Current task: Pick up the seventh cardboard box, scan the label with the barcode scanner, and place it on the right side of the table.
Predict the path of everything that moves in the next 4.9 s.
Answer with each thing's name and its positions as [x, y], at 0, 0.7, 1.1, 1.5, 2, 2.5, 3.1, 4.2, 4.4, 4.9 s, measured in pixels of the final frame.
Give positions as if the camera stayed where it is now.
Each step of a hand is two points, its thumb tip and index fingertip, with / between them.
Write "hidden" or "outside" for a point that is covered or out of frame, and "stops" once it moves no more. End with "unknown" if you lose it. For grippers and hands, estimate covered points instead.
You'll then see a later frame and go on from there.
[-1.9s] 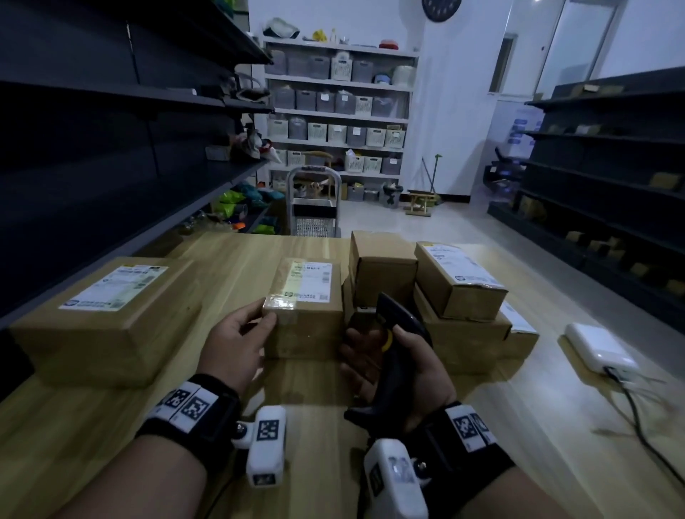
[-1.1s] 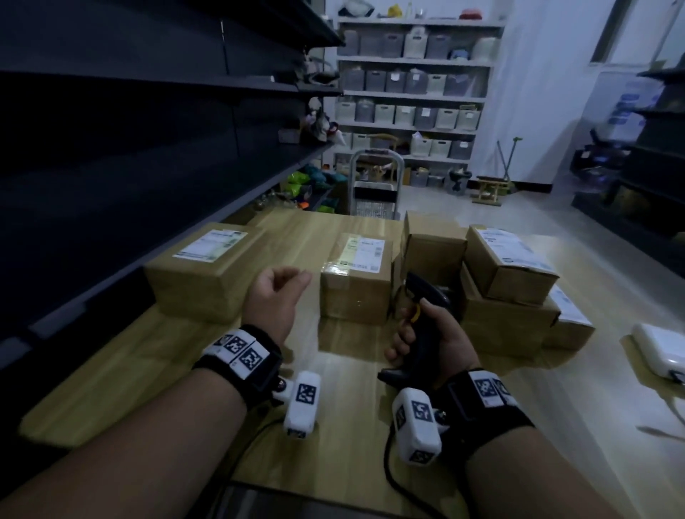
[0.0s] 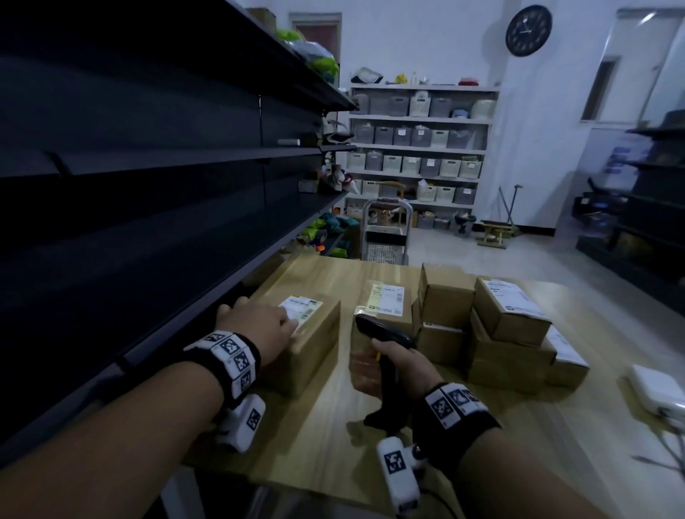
black barcode scanner: [389, 366] [371, 355] [378, 347] [377, 332] [376, 333] [379, 330] [421, 348] [504, 343] [539, 348] outside
large cardboard box with label: [294, 337] [308, 352] [317, 330] [316, 324] [316, 327] [316, 325] [319, 300] [393, 278] stops
left hand: [293, 317]/[283, 322] [292, 341]/[288, 347] [301, 353]/[272, 331] [303, 350]/[270, 327] [303, 353]/[273, 329] [304, 353]/[272, 329] [301, 304]/[287, 300] [389, 277]/[380, 272] [461, 347]/[462, 351] [582, 442]/[585, 448]
right hand: [367, 343]/[357, 356] [343, 334]/[351, 344] [351, 333]/[354, 338] [351, 326]/[356, 338] [346, 330]/[354, 338] [354, 330]/[367, 336] [401, 316]/[391, 330] [492, 307]/[472, 320] [538, 307]/[503, 325] outside

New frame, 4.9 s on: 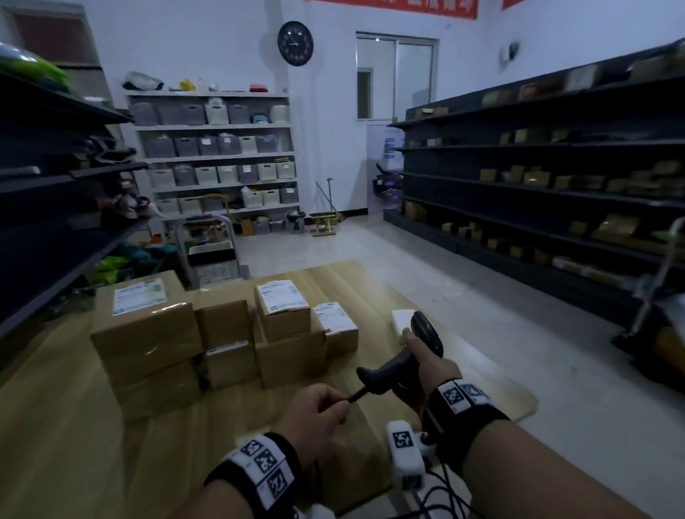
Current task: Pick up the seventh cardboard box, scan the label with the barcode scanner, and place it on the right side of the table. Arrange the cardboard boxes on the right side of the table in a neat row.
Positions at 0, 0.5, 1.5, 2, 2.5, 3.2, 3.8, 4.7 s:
black barcode scanner: [405, 360] [442, 376] [284, 421] stops
large cardboard box with label: [146, 324] [146, 324] [146, 324] [138, 321] [61, 331] outside outside outside
cardboard box with shiny tape: [156, 387] [156, 387] [156, 387] [156, 387] [156, 387] [156, 387] [146, 364] [71, 408]
left hand: [343, 402]/[345, 406] [377, 407]/[378, 413] [225, 319]/[224, 324] [63, 302]/[74, 315] outside/[13, 331] outside [45, 356]/[58, 361] [16, 395]/[49, 412]
right hand: [399, 332]/[408, 353] [434, 358]/[456, 386] [333, 288]/[323, 312] [210, 260]/[199, 297] [130, 277]/[122, 313] outside [181, 316]/[163, 350] [87, 361]/[107, 388]

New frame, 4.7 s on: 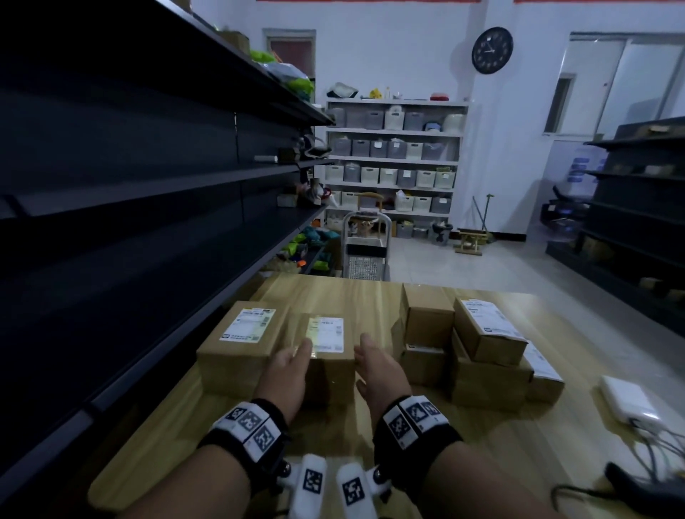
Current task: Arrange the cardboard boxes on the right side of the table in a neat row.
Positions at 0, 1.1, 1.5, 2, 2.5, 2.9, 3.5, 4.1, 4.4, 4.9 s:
cardboard box with shiny tape: [324, 355] [302, 353] stops
small long cardboard box: [489, 331] [489, 331] [489, 331] [489, 331] [488, 325] [489, 330] [453, 296] [253, 303] [235, 316] [243, 311]
left hand: [306, 333]/[311, 352] [260, 373]/[262, 331] [260, 377]/[262, 335] [304, 343]/[293, 310] [422, 324]/[398, 303] [467, 327]/[460, 318] [434, 301]/[442, 296] [231, 286]/[240, 303] [209, 297]/[224, 318] [269, 274]/[275, 274]
right hand: [356, 327]/[347, 350] [302, 384]/[318, 340] [297, 384]/[323, 338] [371, 353]/[387, 346] [491, 329]/[505, 334] [526, 328]/[520, 335] [479, 311]/[467, 306] [277, 309]/[270, 322] [258, 318]/[258, 331] [344, 301]/[332, 304]

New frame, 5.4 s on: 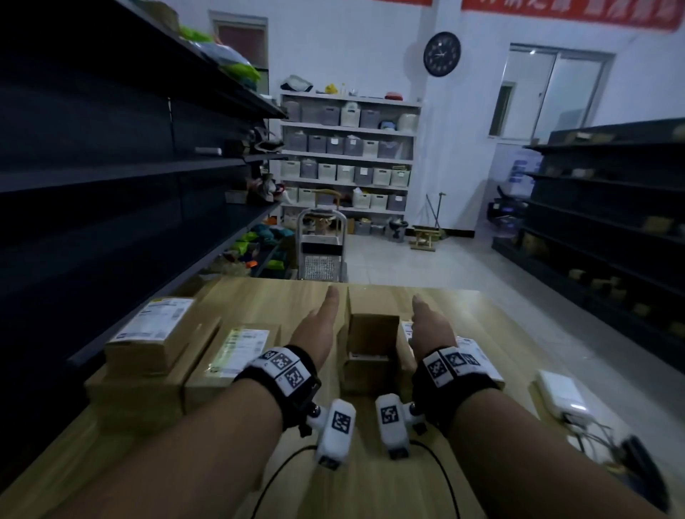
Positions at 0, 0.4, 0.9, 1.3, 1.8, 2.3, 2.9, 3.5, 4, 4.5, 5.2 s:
small tall cardboard box: [372, 319] [368, 315] [315, 316] [250, 315] [209, 333] stops
large cardboard box with label: [408, 353] [408, 353] [408, 353] [408, 353] [408, 353] [408, 353] [408, 353] [432, 361] [429, 330] [350, 341] [349, 346]
left hand: [329, 281]/[328, 307] [350, 282]/[351, 313] [276, 315]/[277, 313] [200, 314]/[218, 309] [174, 323]/[178, 335] [157, 287]/[172, 293] [337, 310]/[342, 331] [409, 339]/[410, 363] [399, 316]/[408, 334] [306, 314]/[329, 336] [315, 325]/[334, 343]
right hand: [415, 296]/[407, 315] [419, 291]/[387, 317] [340, 311]/[342, 306] [254, 304]/[284, 291] [201, 313]/[242, 296] [232, 288]/[255, 288] [417, 306]/[409, 322] [462, 346]/[458, 370] [475, 322]/[463, 332] [402, 320]/[392, 328] [399, 334]/[389, 343]

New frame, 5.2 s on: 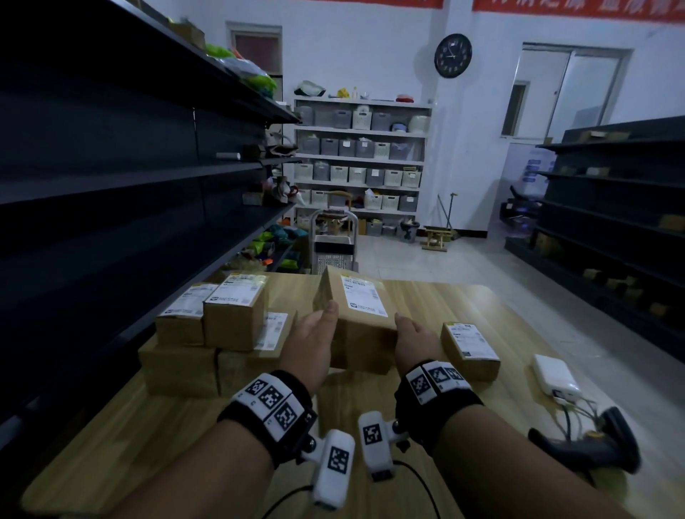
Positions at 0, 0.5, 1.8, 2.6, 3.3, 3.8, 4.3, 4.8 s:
large cardboard box with label: [358, 319] [343, 325] [329, 347] [332, 368] stops
small cardboard box with label: [371, 326] [371, 326] [383, 328] [388, 332] [316, 310] [305, 316] [287, 306] [287, 306]
left hand: [329, 300]/[345, 315] [310, 303]/[326, 318] [335, 352]/[317, 332] [379, 286]/[392, 322] [293, 254]/[313, 299] [233, 237]/[241, 271] [245, 251]/[242, 296] [390, 273]/[392, 307]
right hand: [400, 312]/[392, 321] [385, 313]/[372, 323] [369, 343]/[371, 334] [424, 307]/[411, 337] [357, 292]/[343, 309] [324, 292]/[320, 301] [322, 277]/[316, 299] [463, 299]/[448, 316]

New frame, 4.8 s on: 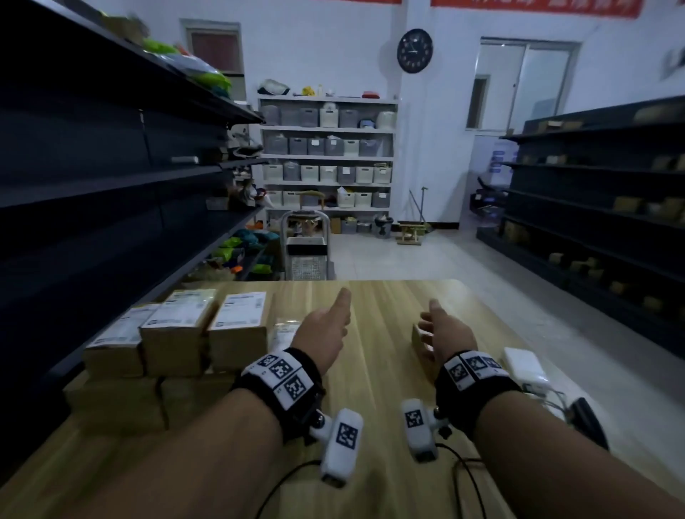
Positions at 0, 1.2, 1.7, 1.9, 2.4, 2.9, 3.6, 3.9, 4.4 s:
black barcode scanner: [586, 426] [586, 426] [586, 426] [586, 426] [586, 426] [586, 426] [569, 446] [568, 443] [535, 413]
small flat cardboard box: [424, 348] [374, 305] [314, 332] [311, 333] [293, 331] [298, 327] stops
left hand: [344, 281]/[351, 315] [366, 273]/[378, 310] [301, 288]/[312, 321] [265, 277]/[275, 289] [274, 304]/[266, 338] [333, 325]/[331, 325] [546, 464]/[517, 406] [546, 473]/[520, 431] [533, 461]/[514, 434]
right hand: [426, 299]/[412, 318] [413, 300]/[395, 320] [338, 326]/[332, 333] [332, 313]/[330, 334] [316, 318]/[305, 329] [398, 315]/[382, 327] [627, 403]/[603, 418] [623, 425]/[620, 445] [578, 390]/[563, 402]

